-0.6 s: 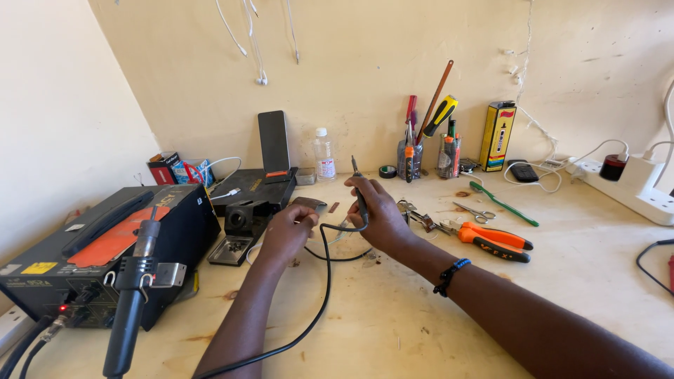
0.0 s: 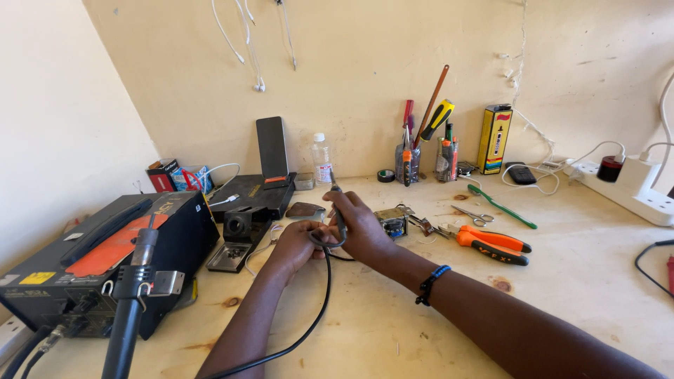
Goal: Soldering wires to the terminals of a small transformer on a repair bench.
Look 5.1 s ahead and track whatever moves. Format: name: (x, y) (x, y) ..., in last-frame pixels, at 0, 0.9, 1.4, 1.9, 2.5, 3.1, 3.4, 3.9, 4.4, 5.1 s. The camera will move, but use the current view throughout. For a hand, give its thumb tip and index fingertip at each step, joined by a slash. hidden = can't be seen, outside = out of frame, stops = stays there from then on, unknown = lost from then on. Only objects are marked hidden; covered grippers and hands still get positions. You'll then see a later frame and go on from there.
black corded soldering iron: (338, 212) (403, 193) (397, 214) (399, 216) (399, 214) (404, 219) (403, 219) (394, 221) stops
short black wire: (340, 258) (350, 269) (361, 267) (362, 267) (363, 262) (367, 260) (367, 261) (362, 261) (361, 261) (359, 256)
left hand: (329, 229)/(328, 231) (337, 241)/(342, 239) (346, 238)/(346, 238) (350, 242)/(348, 246) (337, 243)/(343, 241) (349, 243)/(346, 246) (348, 245)/(349, 249) (345, 244)/(348, 250) (348, 243)/(345, 248) (338, 245)/(341, 238)
right hand: (320, 228)/(324, 195) (394, 184)/(390, 183) (378, 223)/(379, 211) (382, 212)/(385, 217) (382, 209)/(385, 213) (384, 218)/(390, 223) (384, 221)/(390, 226) (379, 223)/(383, 226) stops

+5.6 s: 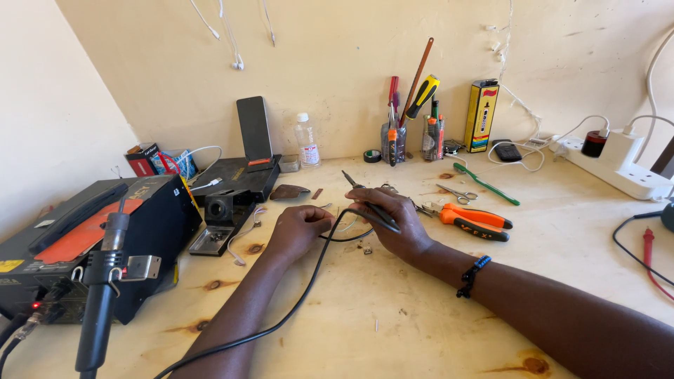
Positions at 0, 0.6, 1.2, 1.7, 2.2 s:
black corded soldering iron: (369, 203) (362, 203) (371, 198) (380, 188) (373, 190)
left hand: (332, 222)/(331, 220) (340, 223)/(337, 220) (336, 224)/(336, 223) (331, 225)/(331, 228) (325, 224)/(328, 234)
right hand: (352, 204)/(348, 193) (351, 222)/(343, 193) (358, 210)/(351, 186) (366, 193)/(364, 184) (359, 192)/(363, 200)

